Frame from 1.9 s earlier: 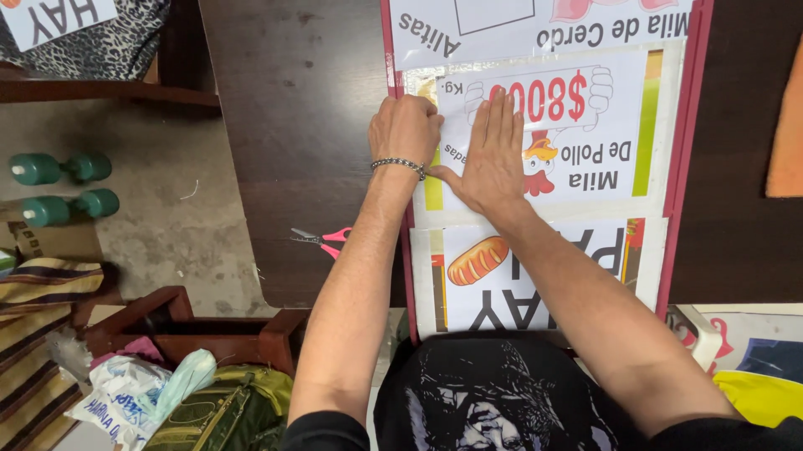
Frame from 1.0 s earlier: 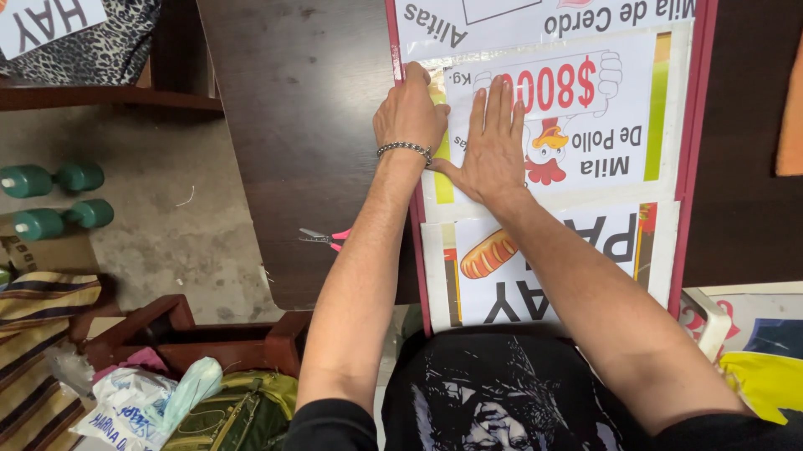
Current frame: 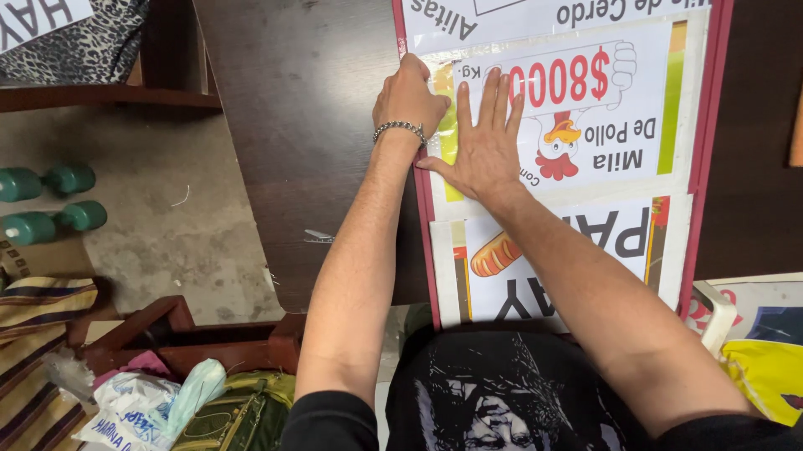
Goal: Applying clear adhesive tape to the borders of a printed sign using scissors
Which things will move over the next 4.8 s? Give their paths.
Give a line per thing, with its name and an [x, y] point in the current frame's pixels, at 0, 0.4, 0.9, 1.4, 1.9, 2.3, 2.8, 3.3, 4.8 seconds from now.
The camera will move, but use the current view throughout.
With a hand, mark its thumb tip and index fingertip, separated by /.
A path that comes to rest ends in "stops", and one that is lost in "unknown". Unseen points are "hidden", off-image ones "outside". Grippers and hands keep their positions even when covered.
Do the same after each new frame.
left hand: [440, 102]/[425, 80] [430, 106]/[422, 81] [418, 96]/[422, 94] [385, 97]/[375, 104] [383, 169]/[375, 176] [373, 200]/[365, 201] [511, 174]/[493, 133] [532, 144]/[474, 96] [590, 140]/[526, 93]
right hand: [413, 162]/[464, 82] [411, 165]/[462, 83] [407, 168]/[448, 87] [403, 170]/[448, 84] [395, 162]/[436, 83] [383, 172]/[425, 86] [584, 165]/[634, 108] [656, 117]/[711, 47] [662, 116]/[703, 56]

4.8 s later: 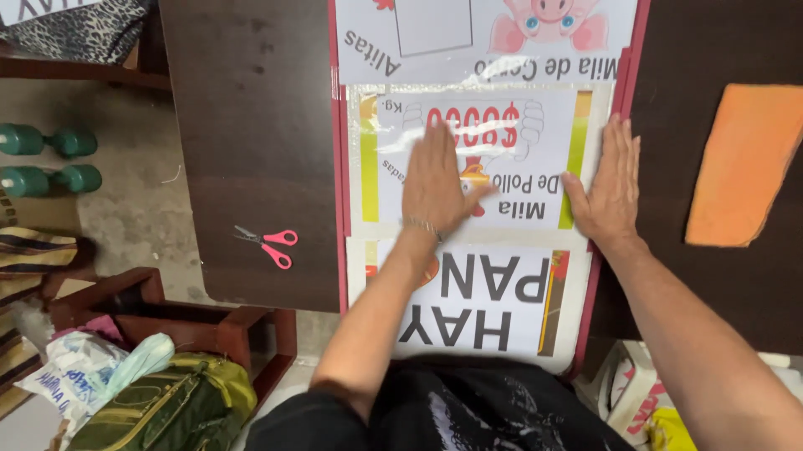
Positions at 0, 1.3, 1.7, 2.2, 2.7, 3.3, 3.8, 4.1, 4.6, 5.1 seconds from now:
left hand: [500, 185]/[450, 132] [446, 168]/[397, 121] [433, 171]/[388, 126] [422, 180]/[377, 141] [407, 171]/[364, 127] [404, 198]/[367, 168] [419, 176]/[383, 139] [420, 201]/[380, 152] [450, 190]/[406, 151] [472, 176]/[418, 129]

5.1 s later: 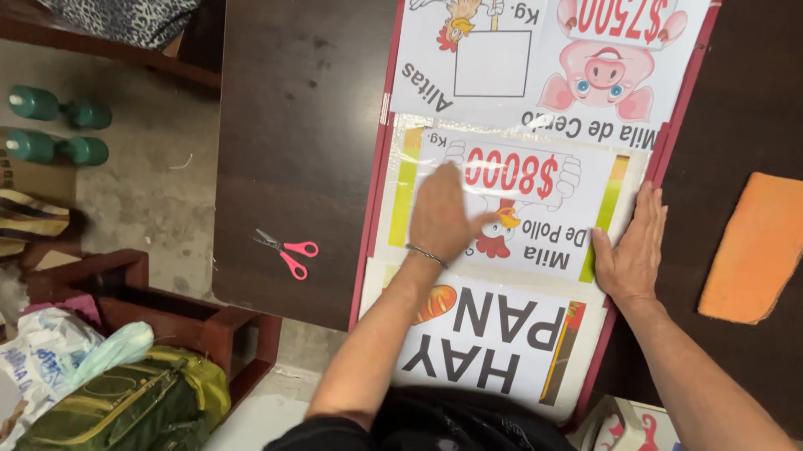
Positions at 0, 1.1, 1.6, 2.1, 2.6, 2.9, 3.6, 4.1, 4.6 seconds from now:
left hand: [500, 218]/[454, 164] [512, 224]/[465, 182] [553, 245]/[511, 192] [545, 201]/[490, 165] [596, 235]/[550, 183] [635, 254]/[584, 203] [674, 247]/[627, 189] [627, 238]/[625, 202] [631, 257]/[596, 205]
right hand: [598, 228]/[648, 187] [595, 246]/[638, 200] [597, 246]/[639, 199] [598, 244]/[637, 200] [612, 240]/[639, 201] [620, 240]/[641, 202] stops

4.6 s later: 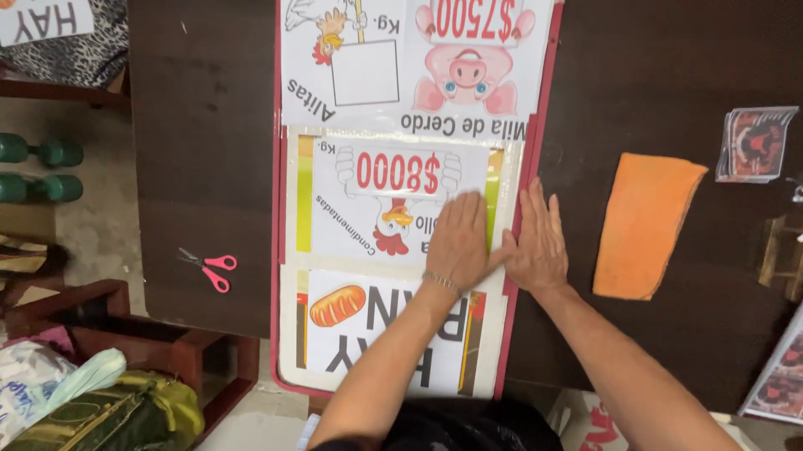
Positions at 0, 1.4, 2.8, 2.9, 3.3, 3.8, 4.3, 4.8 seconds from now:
left hand: [516, 246]/[483, 199] [474, 243]/[437, 192] [415, 220]/[376, 177] [408, 206]/[369, 167] [385, 219]/[343, 181] [357, 194]/[311, 162] [351, 223]/[301, 185] [313, 295]/[290, 272]

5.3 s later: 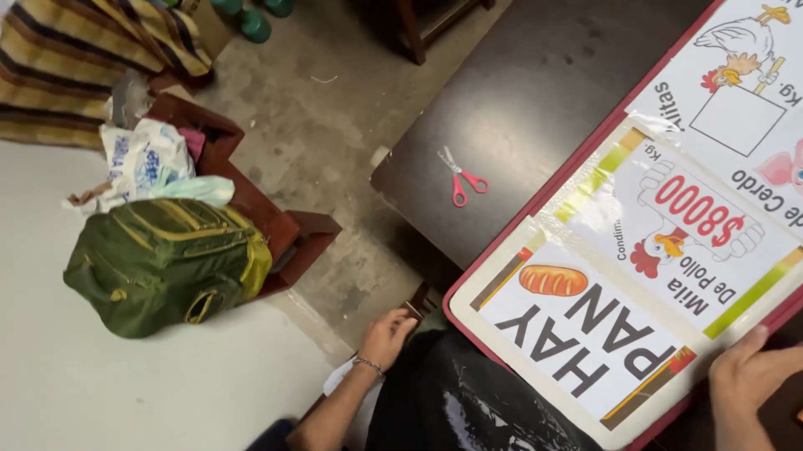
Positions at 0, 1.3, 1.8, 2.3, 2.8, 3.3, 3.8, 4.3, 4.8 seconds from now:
strip of clear adhesive tape: hidden [388, 207] [382, 220] [382, 229] [444, 170] [622, 187] [627, 283] [716, 249] [725, 210]
left hand: [413, 321]/[410, 315] [383, 198]/[384, 201] [378, 206]/[379, 207] [383, 215]/[384, 215] [432, 188]/[448, 136] [462, 189]/[470, 183] [498, 220]/[498, 222] [599, 181]/[603, 184] [620, 135]/[619, 142]
right hand: [760, 330]/outside [607, 395]/[649, 393] [517, 280]/[534, 252] [392, 220]/[397, 210] [484, 172]/[504, 156] outside [775, 379]/[788, 378] outside outside

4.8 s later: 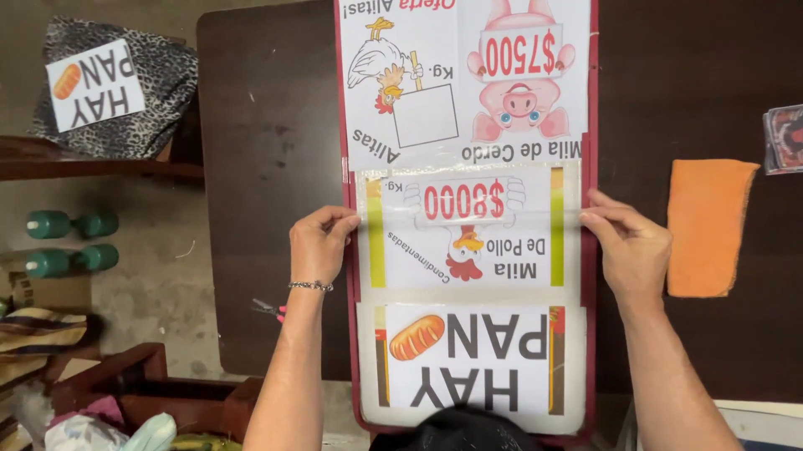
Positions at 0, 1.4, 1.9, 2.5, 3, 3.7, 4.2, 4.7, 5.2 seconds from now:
strip of clear adhesive tape: [470, 215] [509, 240] [511, 249] [513, 249] [468, 189] stops
left hand: [353, 218]/[358, 222] [395, 232]/[389, 233] [401, 241]/[392, 244] [402, 230]/[402, 238] [372, 204]/[368, 198] [379, 194]/[362, 180] stops
right hand: [584, 215]/[585, 211] [625, 255]/[630, 257] [624, 268]/[628, 270] [625, 265]/[630, 268] [571, 188]/[572, 184] [562, 184]/[582, 168] stops

